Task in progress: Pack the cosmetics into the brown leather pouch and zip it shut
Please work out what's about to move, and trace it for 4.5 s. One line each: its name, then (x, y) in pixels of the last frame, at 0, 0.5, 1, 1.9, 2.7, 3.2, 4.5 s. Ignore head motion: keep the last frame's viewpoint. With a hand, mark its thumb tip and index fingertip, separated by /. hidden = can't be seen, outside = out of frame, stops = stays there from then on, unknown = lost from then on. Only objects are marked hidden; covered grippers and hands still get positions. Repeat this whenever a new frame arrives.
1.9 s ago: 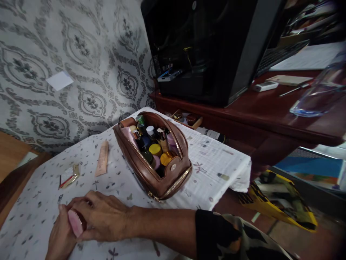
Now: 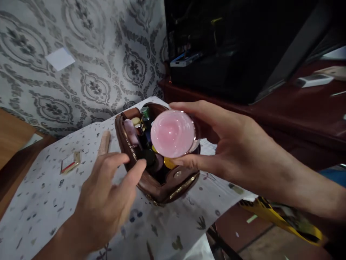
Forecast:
round jar with pink lid: (175, 134) (162, 140) (163, 171) (172, 133) (171, 146) (160, 162) hidden
jar with dark green lid: (149, 158) hidden hidden (156, 159) (142, 143) (140, 135) (149, 145)
left hand: (128, 177)/(146, 162) (126, 185)/(142, 167) (127, 182)/(142, 167) (150, 165)/(148, 163) (144, 148)/(137, 143) (141, 142)/(144, 137) (149, 151)/(149, 148)
right hand: (168, 153)/(164, 107) (154, 154)/(160, 145) (169, 135)/(164, 147) (176, 141)/(159, 125) (171, 156)/(161, 146) (169, 173)/(162, 166) (164, 164)/(162, 163)

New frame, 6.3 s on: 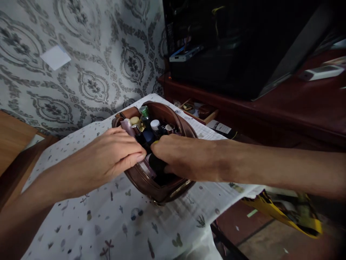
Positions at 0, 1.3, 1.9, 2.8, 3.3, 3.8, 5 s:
jar with dark green lid: (157, 163) hidden (156, 162) (161, 170) (157, 165) (157, 164) (159, 161)

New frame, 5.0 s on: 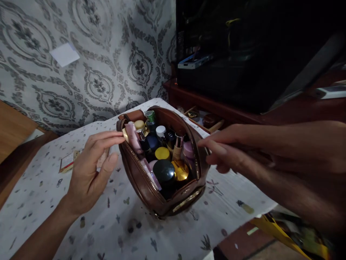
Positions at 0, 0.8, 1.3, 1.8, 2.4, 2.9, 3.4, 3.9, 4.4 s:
square gold compact case: (68, 162) (68, 162) (74, 160) (65, 171) (67, 183) (72, 184) (66, 198) (76, 211) (73, 206)
left hand: (114, 152)/(125, 141) (98, 158)/(96, 150) (73, 157)/(71, 154) (67, 167)/(66, 170) (69, 181)/(65, 181) (83, 192)/(77, 171) (80, 202)/(80, 175) (77, 236)/(91, 178) (71, 230)/(88, 183)

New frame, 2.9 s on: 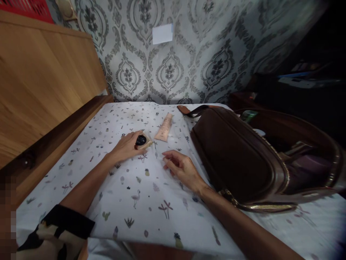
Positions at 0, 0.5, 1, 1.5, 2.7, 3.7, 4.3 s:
square gold compact case: (143, 141) (151, 148) (165, 161) (165, 156) (169, 154) (164, 150) (168, 153)
left hand: (146, 152)/(144, 133) (156, 157)/(157, 136) (170, 180)/(172, 143) (167, 173)/(168, 146) (166, 181)/(168, 141) (168, 166)/(158, 134) (170, 169)/(162, 141)
right hand: (163, 160)/(161, 157) (161, 163)/(161, 150) (154, 174)/(168, 140) (157, 170)/(165, 141) (176, 143)/(162, 151) (171, 151)/(164, 148) (154, 167)/(164, 145)

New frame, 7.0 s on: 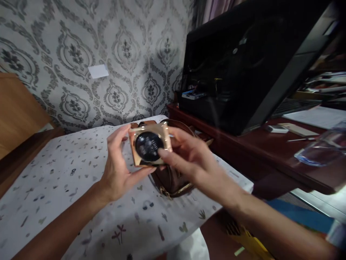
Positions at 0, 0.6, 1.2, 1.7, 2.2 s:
square gold compact case: (150, 145) (191, 134) (193, 137) (189, 140) (193, 148)
left hand: (154, 170)/(127, 129) (182, 182)/(173, 175) (179, 184)/(179, 171) (184, 154)/(175, 160) (172, 156)/(166, 155)
right hand: (154, 150)/(150, 139) (198, 138)/(193, 116) (194, 141)/(184, 128) (194, 144)/(183, 134) (195, 149)/(185, 140)

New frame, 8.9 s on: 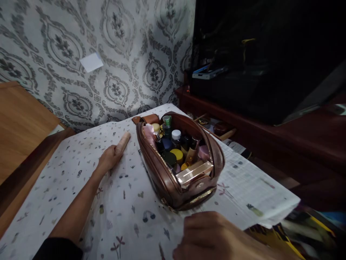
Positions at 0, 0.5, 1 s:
peach cosmetic tube: (122, 144) (109, 157) (77, 172)
left hand: (121, 151)/(118, 150) (109, 165)/(110, 157) (89, 171)/(92, 165)

